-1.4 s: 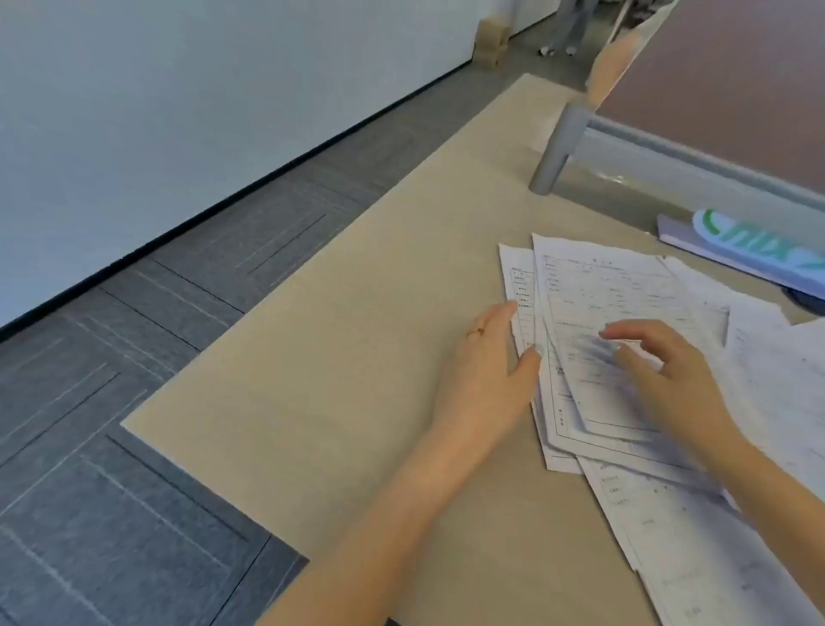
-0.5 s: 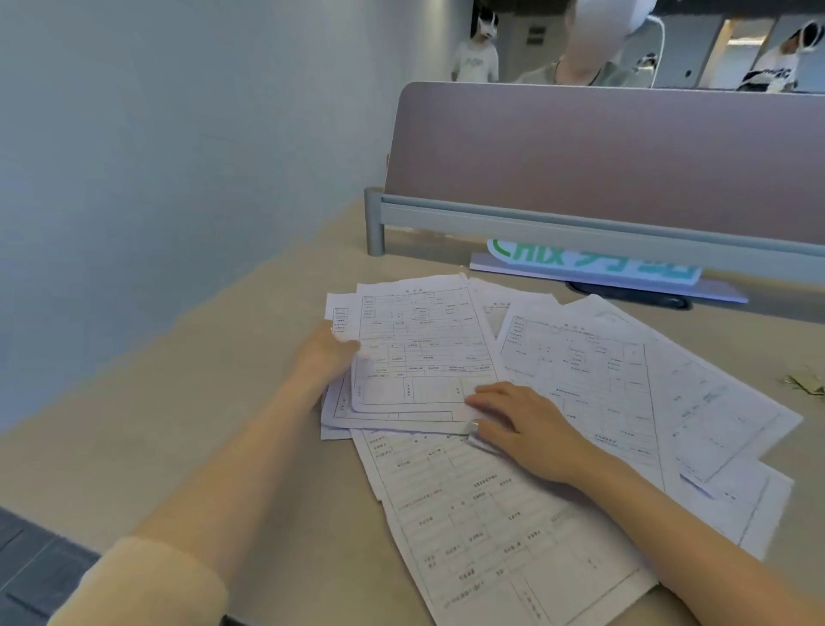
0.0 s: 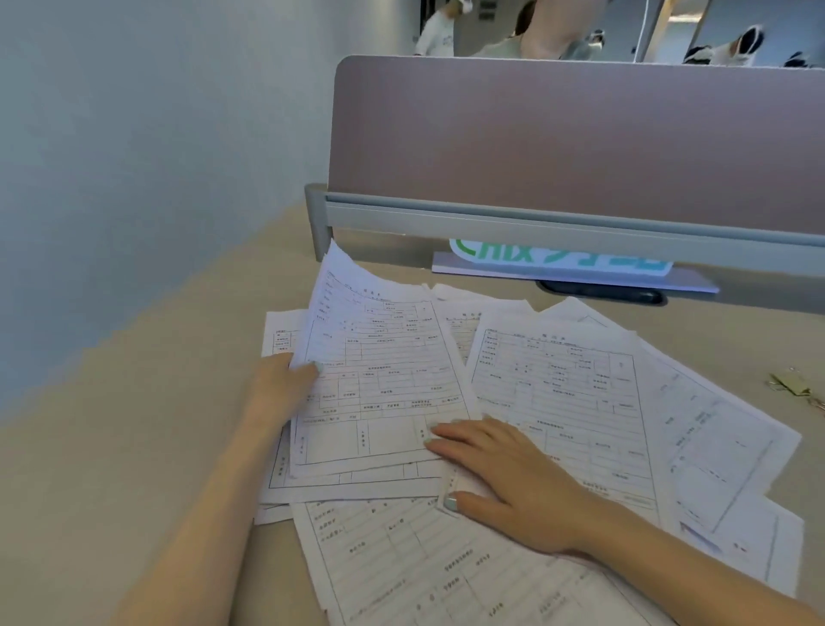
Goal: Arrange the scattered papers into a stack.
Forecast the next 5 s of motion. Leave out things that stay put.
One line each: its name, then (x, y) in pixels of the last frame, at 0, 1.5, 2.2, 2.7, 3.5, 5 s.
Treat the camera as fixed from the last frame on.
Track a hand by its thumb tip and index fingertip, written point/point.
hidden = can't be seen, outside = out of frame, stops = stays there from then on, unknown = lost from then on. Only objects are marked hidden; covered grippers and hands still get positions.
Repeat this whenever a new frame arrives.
stack of printed paper forms: (380, 381) (459, 418) (468, 422) (500, 406) (554, 393) (497, 396)
left hand: (312, 366)/(317, 375) (395, 378)/(370, 337) (427, 411)/(408, 368) (389, 383)/(374, 345) (386, 426)/(359, 381) (305, 384)/(303, 391)
right hand: (445, 495)/(420, 433) (574, 333)/(575, 330) (757, 315)/(762, 344) (572, 345)/(565, 347) (608, 367)/(600, 359) (550, 365)/(545, 356)

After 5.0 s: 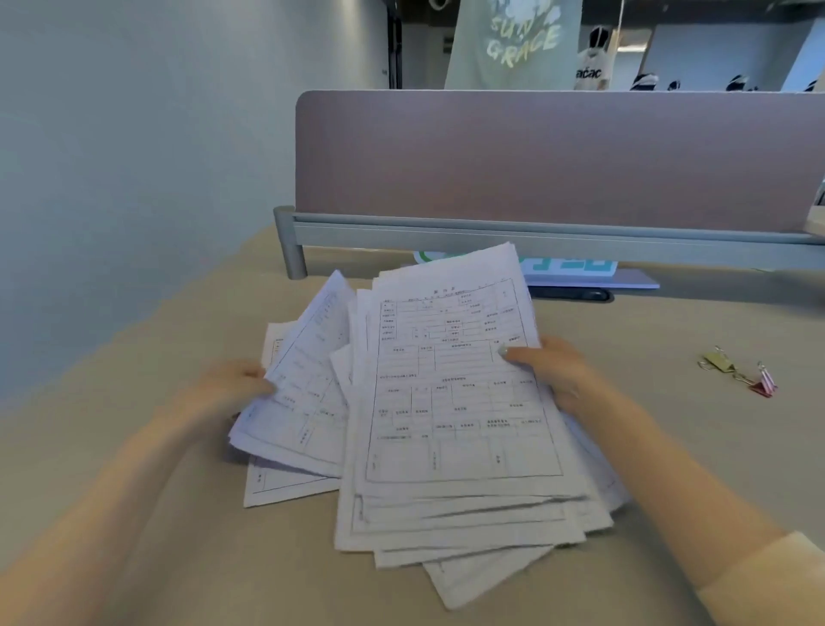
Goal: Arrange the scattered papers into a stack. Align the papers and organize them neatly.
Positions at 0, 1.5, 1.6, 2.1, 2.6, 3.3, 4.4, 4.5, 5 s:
stack of printed paper forms: (454, 387) (422, 286) (431, 241) (440, 245) (434, 291) (438, 262) (436, 289) stops
left hand: (274, 389)/(272, 395) (343, 162)/(354, 171) (313, 98)/(351, 139) (370, 253)/(377, 241) (318, 157)/(374, 188) (324, 147)/(374, 156) (344, 103)/(359, 127) (346, 105)/(367, 138) (381, 222)/(393, 235)
right hand: (499, 355)/(497, 349) (506, 201)/(504, 192) (538, 159)/(526, 160) (514, 240)/(510, 246) (563, 187)/(514, 243) (632, 138)/(531, 160) (564, 89)/(553, 145) (557, 99)/(543, 144) (530, 194)/(511, 199)

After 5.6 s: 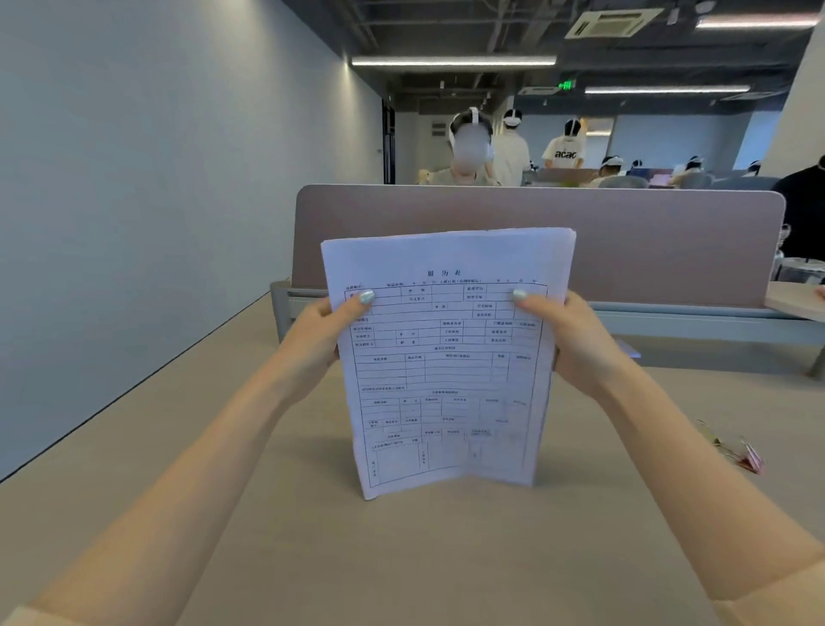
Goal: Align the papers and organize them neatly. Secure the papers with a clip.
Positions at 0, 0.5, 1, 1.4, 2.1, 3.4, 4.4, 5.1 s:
stack of printed paper forms: (447, 361) (452, 355) (459, 357) (458, 357) (466, 363) (490, 610) outside (528, 604)
yellow binder clip: (705, 437) (705, 437) (705, 437) (705, 437) (705, 437) (705, 437) (705, 437) (634, 437)
left hand: (380, 289)/(391, 295) (386, 282)/(403, 286) (400, 260)/(414, 269) (413, 323)/(421, 321) (419, 361)/(427, 352) (409, 465)/(419, 462) (436, 464)/(447, 485) (461, 462)/(475, 483)
right hand: (509, 289)/(496, 285) (534, 275)/(513, 281) (536, 257)/(521, 259) (513, 318)/(499, 310) (515, 329)/(504, 322) (542, 462)/(541, 462) (595, 441)/(580, 444) (642, 430)/(624, 425)

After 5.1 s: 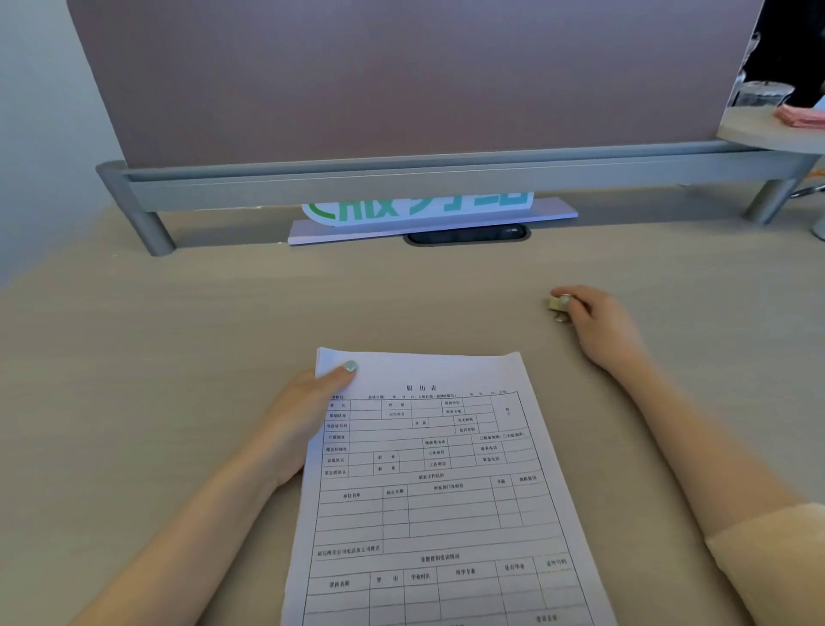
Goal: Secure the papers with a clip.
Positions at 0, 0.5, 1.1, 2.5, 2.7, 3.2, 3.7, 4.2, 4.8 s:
stack of printed paper forms: (432, 497) (453, 490) (454, 486) (448, 483) (451, 485) (447, 490) (447, 491) (449, 491) (441, 492)
yellow binder clip: (559, 306) (377, 319) (330, 344) (325, 349) (326, 347) (333, 356) (331, 362) (327, 364) (322, 363)
left hand: (358, 365)/(376, 386) (361, 363)/(387, 386) (352, 357)/(376, 361) (352, 358)/(374, 365) (351, 355)/(375, 372) (329, 341)/(378, 371) (326, 340)/(374, 371) (328, 344)/(372, 379) (324, 341)/(372, 369)
right hand: (568, 299)/(551, 295) (383, 293)/(380, 298) (312, 320)/(325, 350) (327, 318)/(329, 340) (330, 316)/(331, 338) (333, 322)/(335, 343) (328, 330)/(336, 358) (326, 333)/(329, 355) (349, 304)/(338, 351)

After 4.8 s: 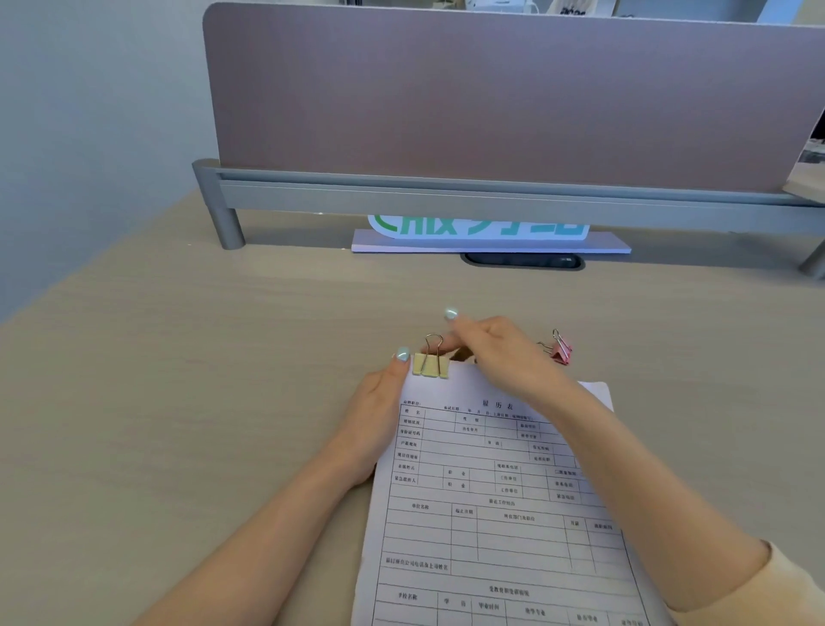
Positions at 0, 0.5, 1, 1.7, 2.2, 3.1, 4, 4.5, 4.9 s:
stack of printed paper forms: (498, 506) (494, 508) (501, 510) (490, 504) (439, 490) (439, 490) (433, 493) (439, 490) (436, 485)
yellow binder clip: (431, 365) (424, 366) (435, 369) (442, 353) (388, 362) stops
pink binder clip: (561, 351) (561, 351) (561, 351) (561, 351) (563, 341) (492, 338) (507, 360) (504, 376) (501, 384)
left hand: (407, 345)/(448, 377) (408, 346)/(447, 354) (404, 346)/(439, 381) (415, 352)/(432, 363) (365, 335)/(353, 314) (509, 348)/(520, 352) (478, 375)/(459, 388) (487, 385)/(473, 398) (485, 383)/(473, 398)
right hand: (437, 313)/(419, 356) (418, 368)/(420, 372) (419, 392)/(410, 344) (434, 344)/(440, 333) (541, 334)/(535, 328) (509, 330)/(499, 322) (505, 332)/(503, 350) (494, 341)/(510, 366) (490, 347)/(512, 373)

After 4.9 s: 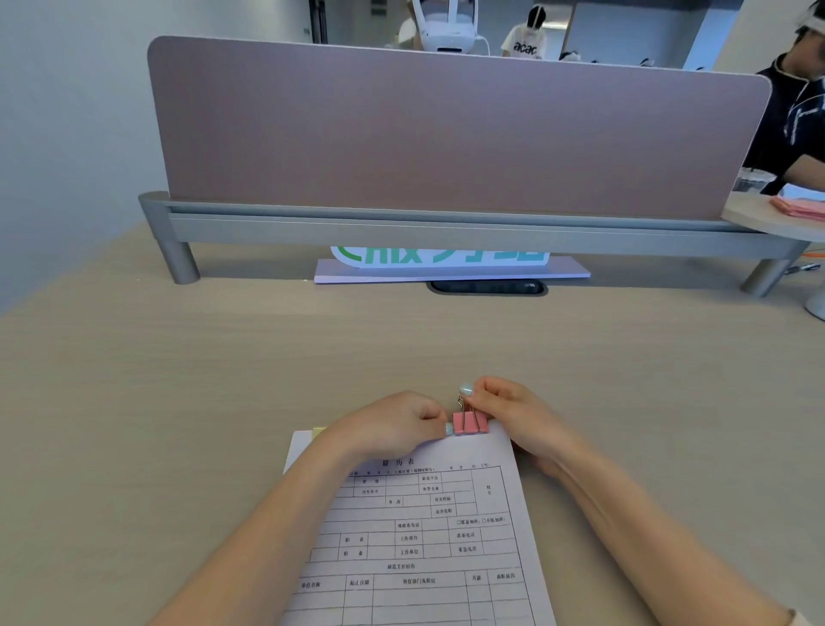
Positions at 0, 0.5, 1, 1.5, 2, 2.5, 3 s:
stack of printed paper forms: (406, 536) (411, 533) (407, 514) (389, 493) (476, 383) (600, 361) (595, 372)
yellow binder clip: (318, 431) (310, 425) (303, 420) (251, 395) (391, 251) (526, 266) (526, 288)
pink binder clip: (469, 422) (468, 422) (448, 386) (383, 325) (510, 228) (621, 245) (606, 283)
left hand: (453, 422)/(441, 440) (450, 415)/(445, 433) (429, 381)/(431, 406) (362, 324)/(363, 350) (400, 342)/(348, 314) (535, 403)/(538, 356) (558, 420)/(550, 425)
right hand: (456, 384)/(479, 411) (469, 374)/(449, 396) (436, 430)/(437, 413) (441, 461)/(424, 451) (534, 375)/(525, 374) (651, 359)/(651, 367) (649, 365)/(684, 386)

